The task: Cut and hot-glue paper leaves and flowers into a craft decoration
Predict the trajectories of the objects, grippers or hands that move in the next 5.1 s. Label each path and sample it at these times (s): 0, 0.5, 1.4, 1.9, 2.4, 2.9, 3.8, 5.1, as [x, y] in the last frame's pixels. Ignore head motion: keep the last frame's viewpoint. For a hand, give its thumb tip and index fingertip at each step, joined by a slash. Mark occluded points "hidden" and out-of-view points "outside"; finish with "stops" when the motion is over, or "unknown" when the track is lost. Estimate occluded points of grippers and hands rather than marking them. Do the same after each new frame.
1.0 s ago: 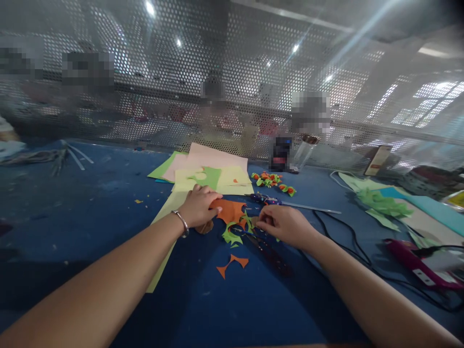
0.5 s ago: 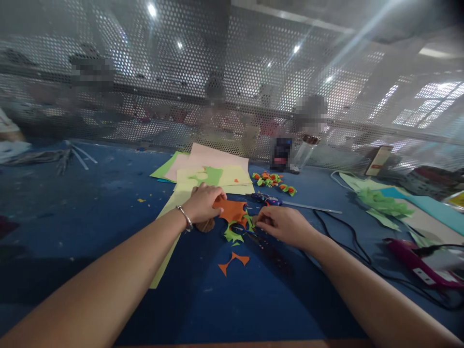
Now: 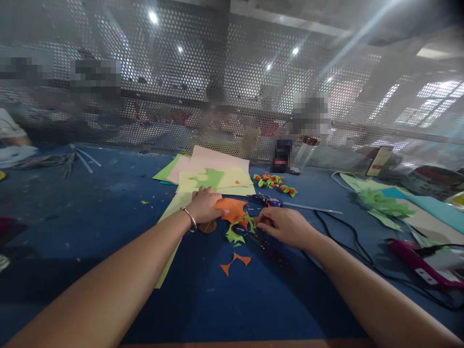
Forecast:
orange paper sheet: [232, 210] [223, 178] [233, 194] stops
large brown cardboard circle: [207, 225] [207, 225] [243, 198] stops
left hand: [229, 212]/[220, 206] [221, 188]/[217, 188] [232, 194]/[233, 192] [240, 200]/[238, 193] [239, 199]/[236, 191] [240, 196]/[240, 187] [236, 195]/[237, 192] unknown
right hand: [261, 225]/[261, 226] [248, 223]/[248, 226] [252, 195]/[250, 202] [253, 200]/[252, 207] [259, 193]/[258, 195] [253, 198]/[256, 190] [246, 209]/[246, 195] [252, 197]/[255, 188]

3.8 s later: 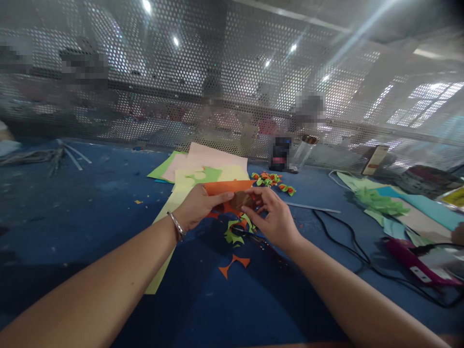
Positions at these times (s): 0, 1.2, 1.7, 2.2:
orange paper sheet: [231, 191] [231, 190] [240, 187] [238, 187]
right hand: [245, 209]/[246, 194] [253, 197]/[255, 187] [253, 195]/[259, 198] [253, 195]/[258, 198]

